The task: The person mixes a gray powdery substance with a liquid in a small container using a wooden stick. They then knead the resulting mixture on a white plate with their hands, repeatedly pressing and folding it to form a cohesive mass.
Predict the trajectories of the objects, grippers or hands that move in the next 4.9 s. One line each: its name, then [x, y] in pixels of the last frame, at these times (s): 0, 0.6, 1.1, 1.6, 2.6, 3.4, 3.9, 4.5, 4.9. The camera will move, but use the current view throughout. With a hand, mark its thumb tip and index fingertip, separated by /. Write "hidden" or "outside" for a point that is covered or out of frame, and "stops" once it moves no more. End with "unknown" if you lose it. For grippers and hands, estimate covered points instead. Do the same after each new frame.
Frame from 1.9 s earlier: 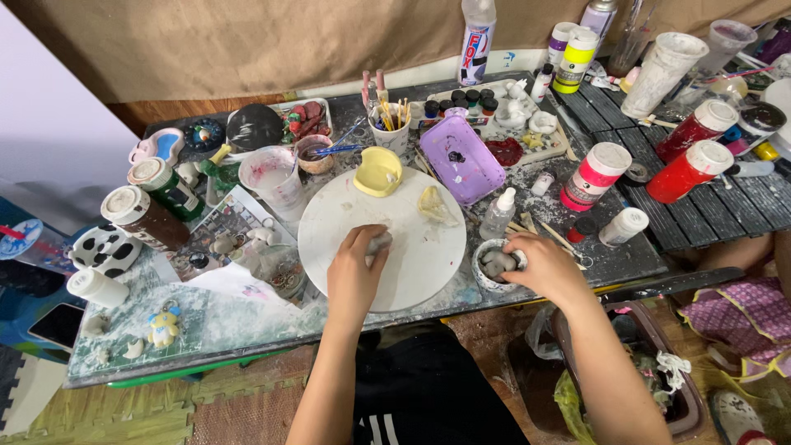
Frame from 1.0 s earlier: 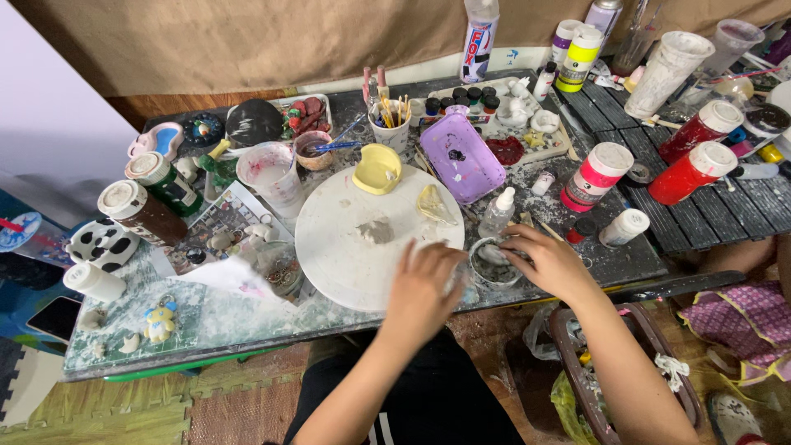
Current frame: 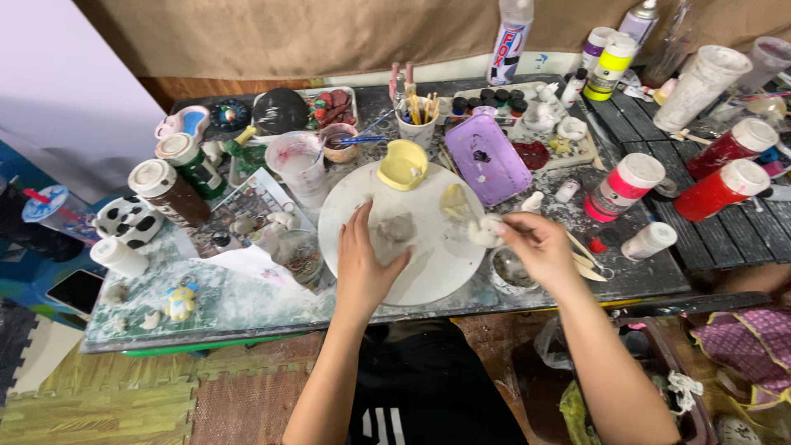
rough gray clay lump: [397, 227] [392, 229] [375, 241] [359, 238] stops
smooth light gray clay lump: [486, 230] [433, 246] [436, 250] [418, 253] [457, 242] [422, 262] [432, 261] [436, 252] [412, 246]
left hand: [407, 254]/[366, 202] [399, 246]/[380, 216] [385, 254]/[357, 210] [415, 264]/[411, 265] [416, 259]/[394, 258] [407, 244]/[406, 263] [409, 253]/[412, 288] [401, 277]/[380, 229] [400, 272]/[366, 214]
right hand: [500, 232]/[497, 220] [437, 264]/[438, 239] [432, 265]/[433, 227] [407, 272]/[439, 218] [466, 233]/[451, 231] [438, 248]/[417, 252] [447, 244]/[425, 268] [426, 256]/[434, 231] [411, 261]/[418, 218]

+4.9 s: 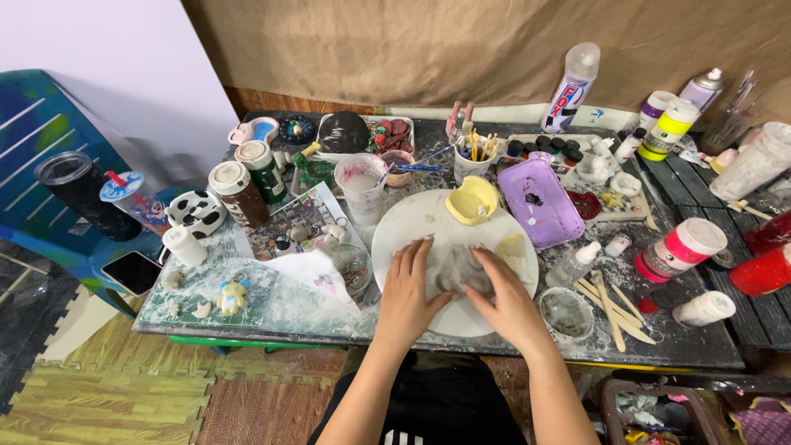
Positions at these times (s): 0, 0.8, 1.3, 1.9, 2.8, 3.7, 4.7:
small white and blue patterned cup: [566, 314] [566, 314] [566, 314] [566, 314] [566, 314] [566, 314] [512, 272]
smooth light gray clay lump: [467, 274] [481, 305] hidden hidden hidden [492, 274] hidden
left hand: [454, 298]/[429, 237] [447, 296]/[442, 265] [485, 333]/[465, 281] [430, 299]/[425, 273] [434, 307]/[432, 283] [460, 303]/[461, 265] [511, 301]/[492, 242]
right hand: [465, 289]/[476, 248] [475, 307]/[472, 266] [487, 295]/[482, 269] [530, 357]/[540, 349] [416, 387]/[411, 370] [540, 311]/[554, 285] [504, 300]/[547, 273]

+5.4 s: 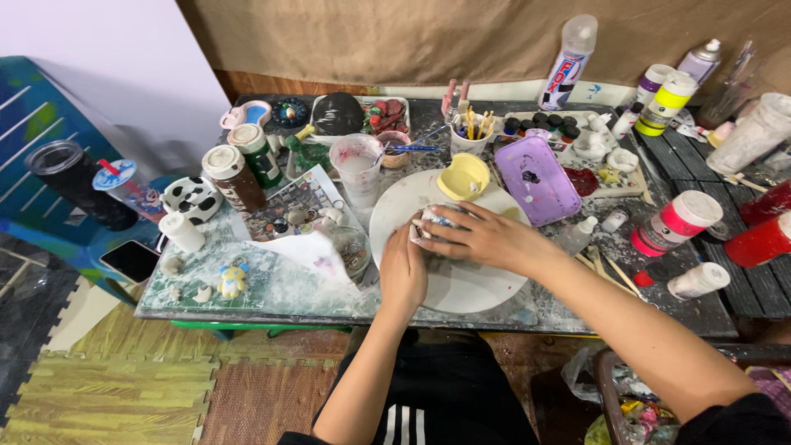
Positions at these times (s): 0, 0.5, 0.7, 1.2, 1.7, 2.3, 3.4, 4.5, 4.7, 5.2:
small white and blue patterned cup: [435, 225] [441, 236] [442, 228] [478, 203] [503, 211] [489, 222] [431, 243] [455, 246] [458, 251] [453, 244]
flat wooden sculpting stick: [598, 262] [598, 262] [598, 262] [598, 262] [598, 262] [598, 262] hidden [545, 264] [493, 240] [486, 226]
left hand: [411, 236]/[418, 215] [409, 232]/[417, 217] [400, 233]/[402, 209] [406, 234]/[413, 216] [488, 263]/[490, 227] [501, 253]/[487, 204] [458, 268]/[409, 216] [468, 274]/[440, 215] [463, 284]/[448, 222] [450, 280]/[449, 217]
right hand: [461, 246]/[417, 238] [438, 267]/[429, 210] [442, 255]/[439, 201] [502, 176]/[469, 174] [539, 181]/[477, 186] [521, 191]/[473, 198] [599, 245]/[611, 231] [560, 290]/[555, 270] [517, 269]/[497, 244] [497, 238]/[486, 230]

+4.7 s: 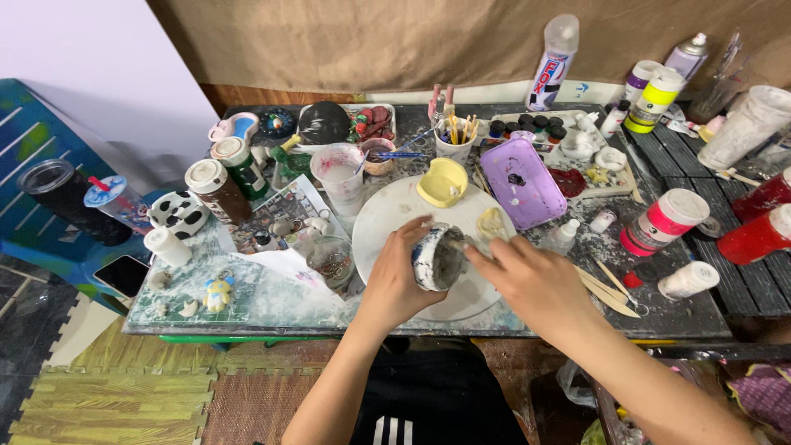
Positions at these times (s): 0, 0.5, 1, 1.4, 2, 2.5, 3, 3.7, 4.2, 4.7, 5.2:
small white and blue patterned cup: [438, 257] [434, 250] [424, 240] [411, 238] [357, 218] [366, 222] [365, 230] [365, 230] [365, 230] [365, 227] [370, 241]
flat wooden sculpting stick: [465, 248] [457, 233] [459, 227] [435, 229] [468, 229] [473, 239] [454, 256] [470, 260] [469, 263] [494, 255] [501, 255]
left hand: [444, 291]/[424, 229] [432, 286]/[428, 223] [429, 273]/[411, 216] [426, 274]/[397, 210] [386, 236]/[332, 198] [379, 233]/[334, 205] [447, 242]/[446, 241] [451, 246]/[442, 228] [441, 235]/[440, 230] [390, 236]/[342, 206] [398, 258]/[343, 224]
right hand: [496, 274]/[475, 250] [476, 243]/[466, 235] [469, 236]/[457, 224] [479, 246]/[453, 222] [490, 241]/[487, 229] [490, 255]/[488, 242] [477, 271]/[469, 263] [484, 275]/[482, 262] [487, 280]/[485, 266] [512, 280]/[512, 263] [522, 283]/[514, 269]

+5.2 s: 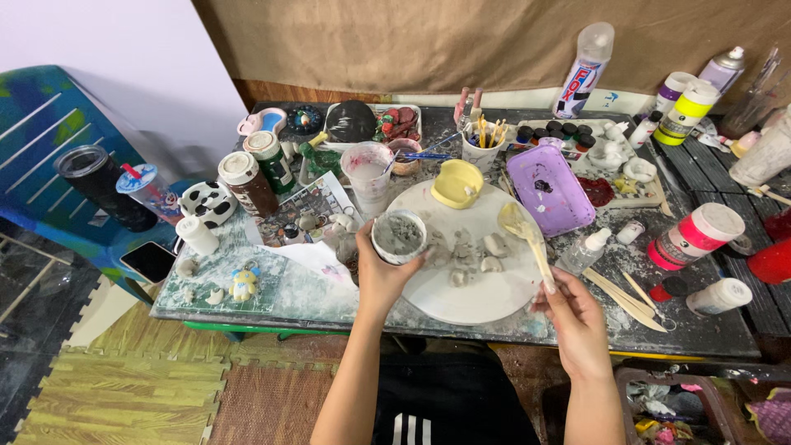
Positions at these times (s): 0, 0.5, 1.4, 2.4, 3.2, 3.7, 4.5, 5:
small white and blue patterned cup: [399, 237] [413, 248] [425, 249] [417, 243] [420, 248] stops
flat wooden sculpting stick: [539, 256] [530, 262] [472, 229] [453, 238] [445, 232] [454, 231] stops
left hand: [428, 255]/[375, 219] [436, 266]/[389, 222] [437, 275]/[410, 218] [433, 272]/[400, 215] [433, 274]/[406, 216] stops
right hand: [551, 287]/[543, 273] [512, 265]/[514, 256] [451, 233]/[457, 236] [440, 241]/[443, 233] [428, 238]/[431, 232] [437, 240]/[437, 239] [442, 228]/[449, 230] [442, 234]/[446, 233]

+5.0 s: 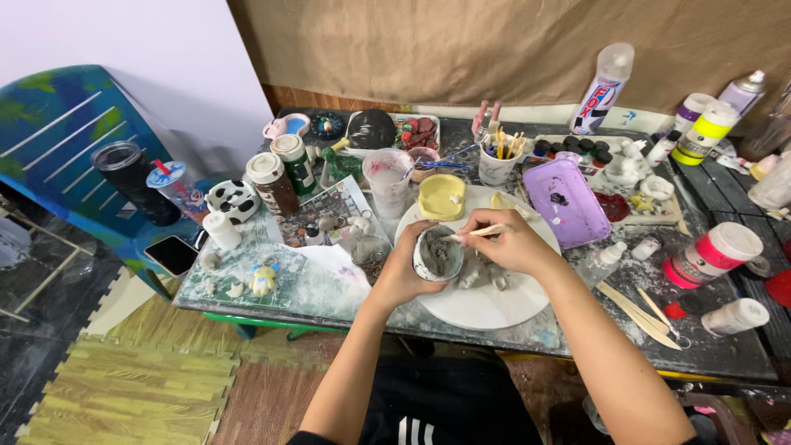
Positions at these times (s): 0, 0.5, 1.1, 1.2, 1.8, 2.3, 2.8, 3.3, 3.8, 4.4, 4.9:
flat wooden sculpting stick: [475, 234] [475, 241] [467, 246] [477, 250] [479, 226] [476, 237] [483, 270] [484, 244] [482, 247] [464, 252] [475, 247]
right hand: [462, 239]/[466, 238] [464, 241]/[465, 234] [450, 251]/[451, 247] [460, 251]/[464, 246] [460, 232]/[466, 238] [467, 242]/[467, 235] [475, 266]/[471, 255] [474, 247]/[468, 242] [473, 250]/[467, 242] [453, 261]/[448, 251] [463, 250]/[456, 242]

